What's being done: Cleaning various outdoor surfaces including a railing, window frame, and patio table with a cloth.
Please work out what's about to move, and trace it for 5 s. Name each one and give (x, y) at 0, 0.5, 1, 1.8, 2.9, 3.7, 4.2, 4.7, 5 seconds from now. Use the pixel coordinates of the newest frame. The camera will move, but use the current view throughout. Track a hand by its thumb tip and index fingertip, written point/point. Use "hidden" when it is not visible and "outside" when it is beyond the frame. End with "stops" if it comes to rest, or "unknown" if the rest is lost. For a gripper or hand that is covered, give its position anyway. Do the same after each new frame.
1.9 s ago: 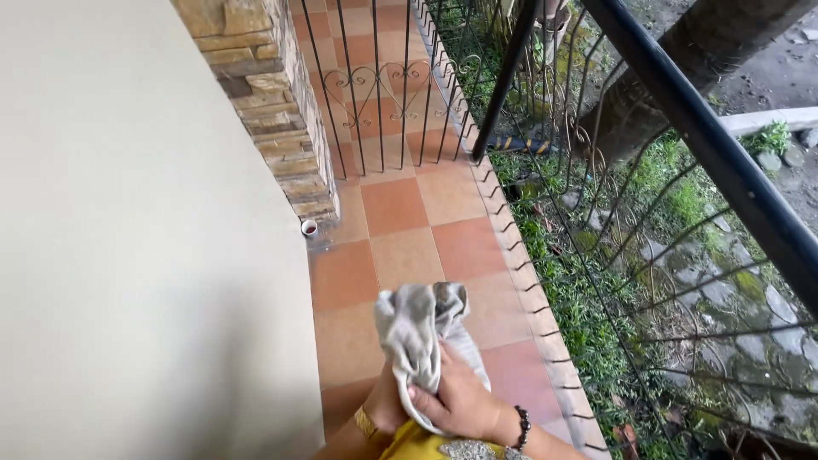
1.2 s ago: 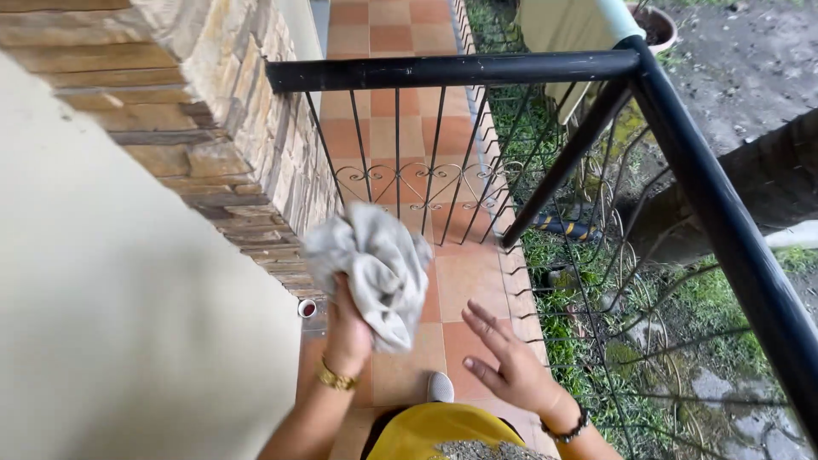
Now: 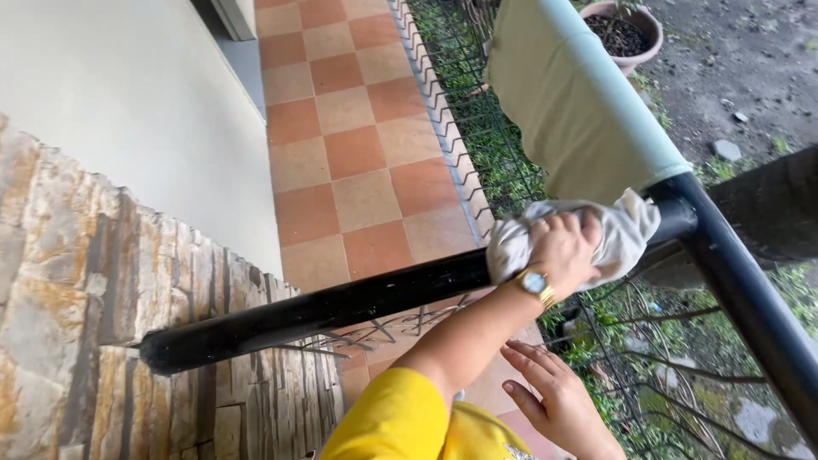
light grey cleaning cloth: (575, 240) (316, 286) (431, 218) (617, 304) outside outside outside outside outside
left hand: (597, 267)/(580, 205) (357, 287)/(308, 255) (475, 215)/(433, 190) (658, 365)/(656, 319) outside outside outside outside outside
right hand: (505, 386)/(500, 349) (548, 384)/(549, 352) (554, 387)/(556, 357) outside/(616, 451) outside outside outside outside outside

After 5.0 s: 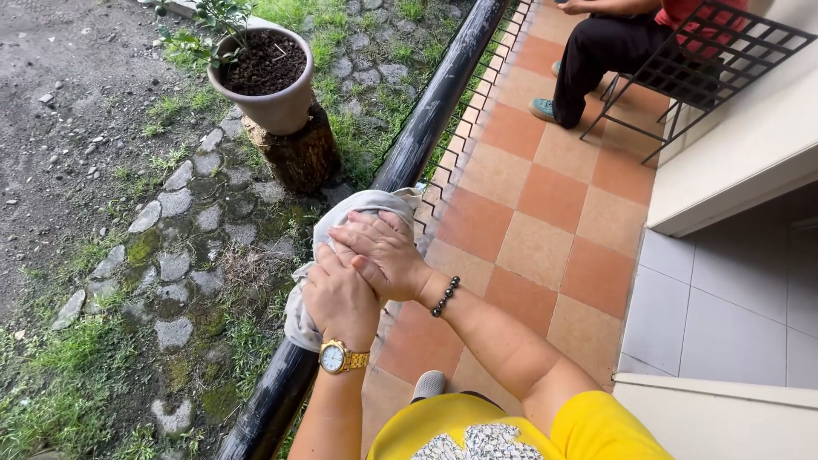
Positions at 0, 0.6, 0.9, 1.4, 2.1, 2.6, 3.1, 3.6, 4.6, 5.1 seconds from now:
light grey cleaning cloth: (350, 259) (359, 226) (372, 194) (409, 121) (449, 7) outside outside outside outside outside
left hand: (358, 263)/(337, 242) (363, 229)/(347, 205) (375, 197)/(364, 178) (416, 129)/(405, 103) (449, 25)/(430, 5) outside outside outside outside outside
right hand: (353, 263)/(329, 238) (359, 233)/(343, 196) (370, 193)/(358, 162) (420, 115)/(410, 90) (456, 15)/(450, 3) outside outside outside outside outside

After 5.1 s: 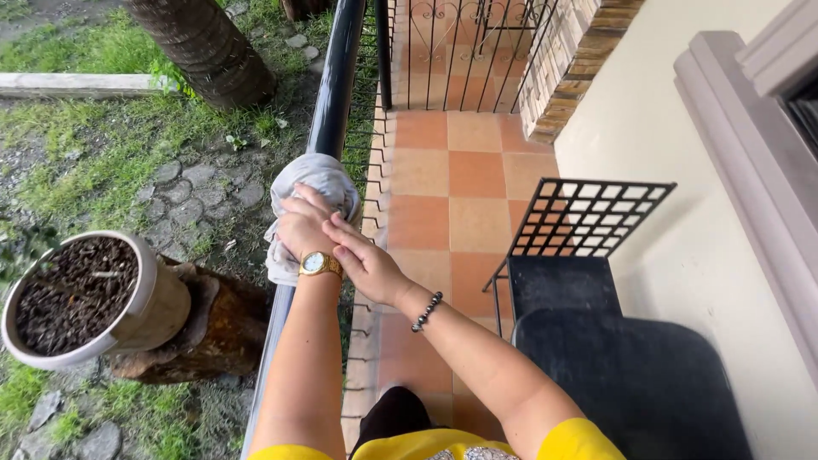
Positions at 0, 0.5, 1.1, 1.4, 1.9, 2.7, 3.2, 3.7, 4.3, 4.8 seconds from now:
light grey cleaning cloth: (312, 208) (316, 201) (313, 209) (308, 232) (291, 245) (652, 421) (649, 211) (557, 144) (652, 352) outside
left hand: (316, 205)/(294, 183) (315, 195)/(295, 181) (313, 204)/(296, 183) (302, 223)/(283, 198) (315, 245)/(266, 224) outside/(696, 399) (699, 245)/(699, 186) (564, 130)/(550, 124) (650, 329)/(655, 331) outside
right hand: (338, 249)/(323, 225) (341, 256)/(335, 221) (342, 273)/(339, 233) (352, 315)/(341, 296) (426, 394)/(411, 380) outside outside (591, 340)/(590, 334) (657, 385)/(660, 381) outside/(808, 431)

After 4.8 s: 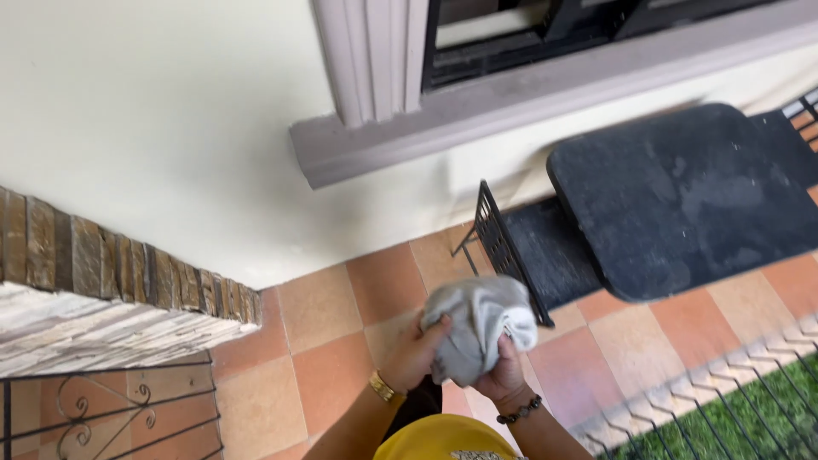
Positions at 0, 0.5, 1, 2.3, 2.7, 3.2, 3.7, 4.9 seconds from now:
light grey cleaning cloth: (476, 326) (570, 106) (388, 156) (462, 81) (520, 72) (458, 76) (495, 71) (457, 73)
left hand: (441, 321)/(447, 310) (410, 280)/(409, 276) (384, 275)/(384, 270) (442, 252)/(441, 252) (472, 267)/(470, 262) (453, 275)/(454, 273) (459, 275)/(458, 272) (466, 278)/(463, 274)
right hand: (493, 331)/(468, 318) (541, 141)/(541, 116) (369, 187)/(369, 171) (426, 111)/(427, 84) (504, 82)/(509, 71) (428, 99)/(427, 77) (463, 98)/(478, 73) (439, 109)/(442, 73)

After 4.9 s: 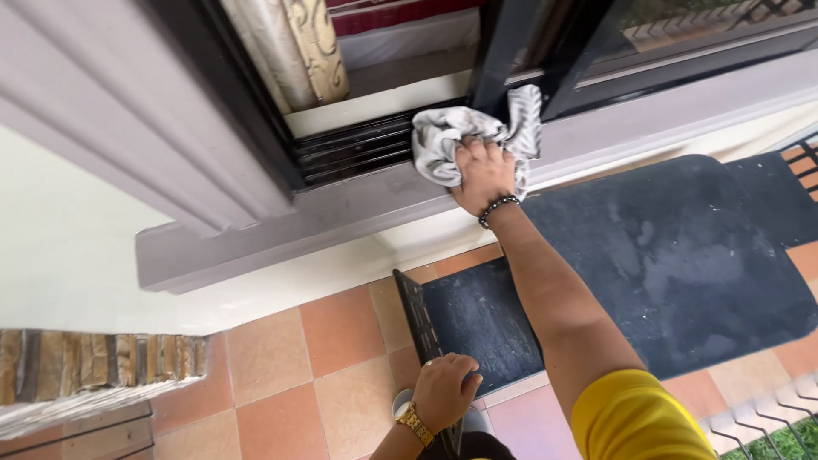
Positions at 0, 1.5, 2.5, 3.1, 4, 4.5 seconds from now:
light grey cleaning cloth: (476, 143) (558, 112) (439, 125) (343, 132) (285, 145) outside
black-framed sliding glass window pane: (703, 32) (685, 24) (599, 1) outside outside outside
left hand: (476, 377)/(472, 370) (355, 356)/(330, 335) (355, 356)/(333, 341) (351, 350)/(336, 333) (237, 140)/(156, 134) (244, 154)/(173, 150)
right hand: (454, 180)/(460, 141) (522, 111)/(550, 88) (403, 134)/(418, 117) (309, 145)/(323, 134) (273, 138)/(282, 127) outside

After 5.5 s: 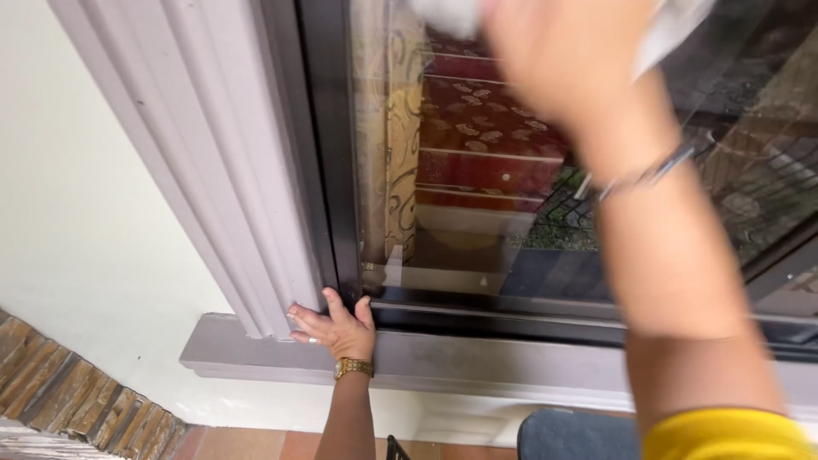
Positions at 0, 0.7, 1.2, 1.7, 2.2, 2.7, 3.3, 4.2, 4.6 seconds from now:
light grey cleaning cloth: (562, 15) (607, 223) (623, 294) (582, 309) (542, 324) (572, 318) (552, 309) (675, 445) outside
left hand: (369, 292)/(327, 283) (361, 286)/(319, 276) (353, 282)/(309, 273) (351, 288)/(311, 282) (357, 292)/(311, 284) (361, 291)/(316, 283) (349, 287)/(309, 283) (393, 367)/(383, 360) (480, 452)/(474, 443)
right hand: (486, 72)/(498, 47) (600, 219)/(631, 196) (600, 263)/(644, 237) unknown

